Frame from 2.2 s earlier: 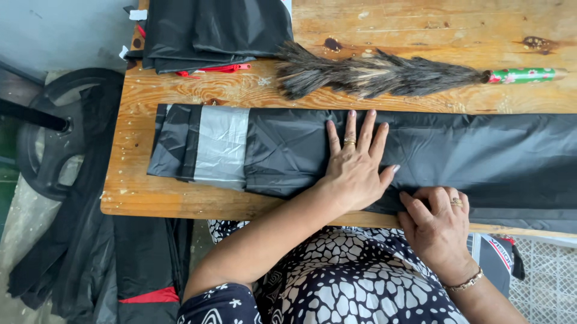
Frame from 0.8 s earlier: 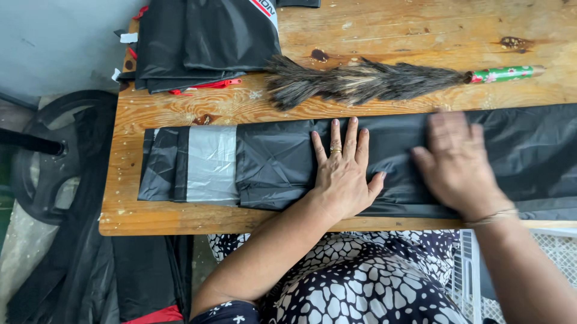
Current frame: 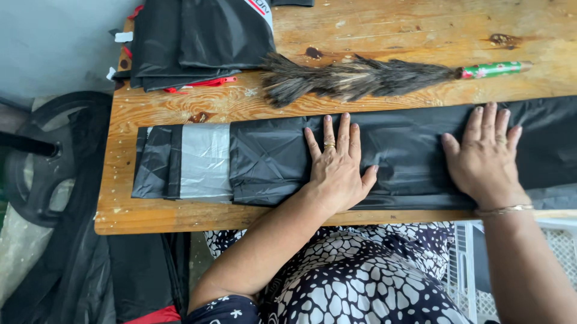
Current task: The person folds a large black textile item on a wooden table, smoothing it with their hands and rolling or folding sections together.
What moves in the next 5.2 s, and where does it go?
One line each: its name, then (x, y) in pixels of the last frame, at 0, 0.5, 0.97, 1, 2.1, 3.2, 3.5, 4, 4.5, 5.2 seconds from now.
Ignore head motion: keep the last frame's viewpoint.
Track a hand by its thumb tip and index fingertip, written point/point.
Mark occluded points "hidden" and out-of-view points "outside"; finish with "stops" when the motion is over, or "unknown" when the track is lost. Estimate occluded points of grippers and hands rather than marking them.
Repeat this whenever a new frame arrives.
long black garment with silver reflective band: (397, 157) (396, 156) (399, 154) (398, 154) (370, 147) (404, 157) (399, 156) (399, 157) (401, 160) (405, 159)
left hand: (377, 167)/(355, 124) (383, 172)/(355, 138) (380, 175)/(379, 190) (379, 175)/(377, 188) (289, 173)/(300, 166) (345, 173)/(354, 168) (329, 182)/(343, 156) (314, 180)/(327, 152) (420, 167)/(392, 123) (315, 132)/(284, 109)
right hand: (445, 137)/(479, 109) (431, 153)/(451, 118) (430, 157)/(449, 123) (431, 158)/(448, 126) (360, 201)/(356, 173) (372, 167)/(376, 129) (355, 173)/(365, 132) (352, 197)/(352, 145) (361, 191)/(364, 144) (358, 183)/(373, 136)

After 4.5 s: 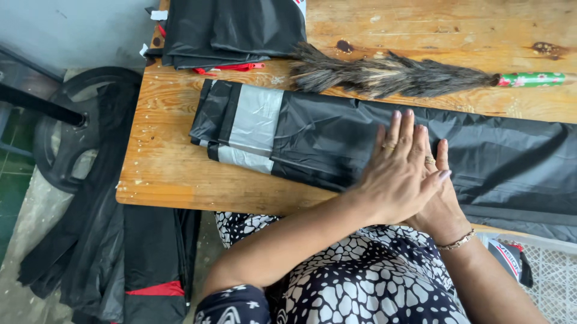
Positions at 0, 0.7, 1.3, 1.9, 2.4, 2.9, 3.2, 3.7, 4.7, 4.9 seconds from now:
long black garment with silver reflective band: (427, 162) (430, 162) (434, 162) (439, 163) (439, 163) (436, 163) (434, 160) (429, 159) (425, 157) (422, 157)
left hand: (448, 171)/(422, 124) (341, 126)/(311, 99) (323, 115)/(300, 94) (347, 123)/(328, 97) (377, 147)/(374, 114) (377, 146)/(374, 113) (371, 142)/(374, 112) (368, 143)/(370, 112) (368, 144)/(369, 112) (377, 149)/(369, 112)
right hand: (380, 189)/(390, 142) (377, 181)/(399, 136) (378, 180)/(404, 136) (381, 180)/(408, 136) (381, 179)/(401, 138) (474, 149)/(507, 120) (366, 163)/(372, 128) (459, 163)/(506, 130) (453, 158)/(503, 118) (337, 174)/(355, 126)

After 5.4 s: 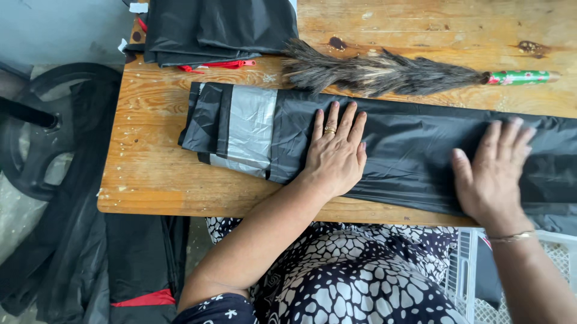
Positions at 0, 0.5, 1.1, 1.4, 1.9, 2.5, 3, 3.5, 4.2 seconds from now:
long black garment with silver reflective band: (420, 156) (417, 159) (428, 163) (429, 164) (433, 165) (442, 168) (448, 169) (446, 169) (447, 162)
left hand: (366, 144)/(363, 112) (355, 143)/(351, 112) (339, 142)/(332, 109) (339, 139)/(326, 107) (335, 140)/(326, 108) (358, 201)/(363, 186) (342, 144)/(330, 135) (338, 165)/(328, 143) (367, 173)/(372, 129)
right hand: (456, 154)/(498, 123) (366, 162)/(391, 120) (341, 165)/(353, 123) (415, 159)/(449, 120) (336, 201)/(341, 156) (369, 166)/(364, 161) (341, 193)/(339, 178) (350, 219)/(358, 186) (384, 179)/(378, 163)

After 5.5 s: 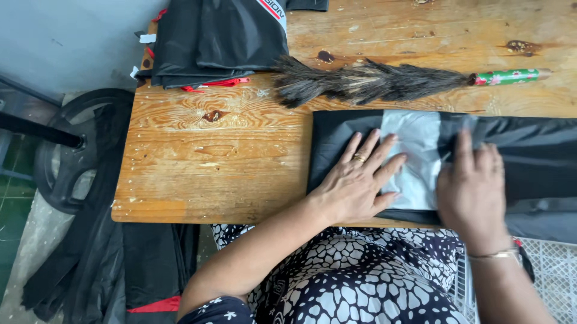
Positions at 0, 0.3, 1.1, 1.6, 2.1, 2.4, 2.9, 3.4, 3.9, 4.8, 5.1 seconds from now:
long black garment with silver reflective band: (446, 167) (411, 151) (396, 139) (398, 140) (398, 142) (401, 148) (403, 145) (402, 147) (403, 147) (396, 145) (398, 145)
left hand: (400, 195)/(406, 154) (356, 174)/(349, 140) (370, 148)/(371, 111) (392, 197)/(377, 149) (373, 173)/(373, 155) (369, 187)/(369, 173) (379, 195)/(373, 173) (356, 160)/(370, 141) (364, 125)/(358, 105) (324, 105)/(328, 78) (326, 104)/(332, 80)
right hand: (446, 167)/(465, 128) (372, 155)/(389, 116) (381, 183)/(381, 178) (390, 173)/(394, 170) (367, 202)/(372, 185) (375, 203)/(378, 198) (392, 189)/(394, 178) (385, 149)/(395, 122) (372, 161)/(394, 148) (375, 157)/(383, 120) (380, 148)/(383, 106)

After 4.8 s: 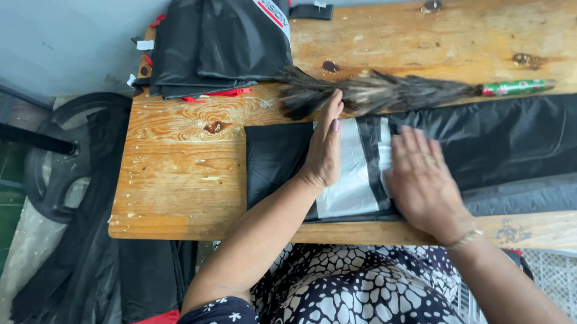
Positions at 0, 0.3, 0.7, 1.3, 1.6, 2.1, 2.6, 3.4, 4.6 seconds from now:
long black garment with silver reflective band: (408, 164) (411, 165) (410, 165) (412, 162) (412, 163) (409, 165) (415, 166) (385, 163) (395, 156)
left hand: (335, 121)/(338, 93) (337, 121)/(342, 95) (324, 115)/(347, 100) (368, 145)/(368, 130) (371, 141)/(371, 128) (358, 124)/(370, 105) (384, 158)/(376, 123) (361, 151)/(348, 119) (373, 190)/(367, 188)
right hand: (384, 174)/(394, 136) (392, 167)/(398, 125) (341, 184)/(346, 144) (352, 160)/(371, 129) (422, 140)/(455, 116) (380, 176)/(391, 141) (384, 194)/(400, 149) (348, 210)/(341, 172) (366, 191)/(375, 192)

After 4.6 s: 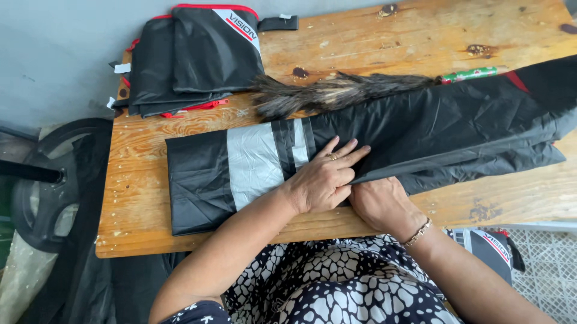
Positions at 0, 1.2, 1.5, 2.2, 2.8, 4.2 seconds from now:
long black garment with silver reflective band: (368, 150) (369, 155) (369, 156) (352, 163) (340, 162) (312, 160)
left hand: (350, 185)/(345, 184) (354, 167)/(352, 123) (356, 176)/(356, 132) (335, 183)/(336, 140) (343, 159)/(336, 122) (346, 155)/(327, 113)
right hand: (346, 187)/(356, 187) (355, 192)/(353, 176) (332, 165)/(352, 123) (365, 163)/(379, 124) (385, 158)/(410, 118) (400, 156)/(432, 116)

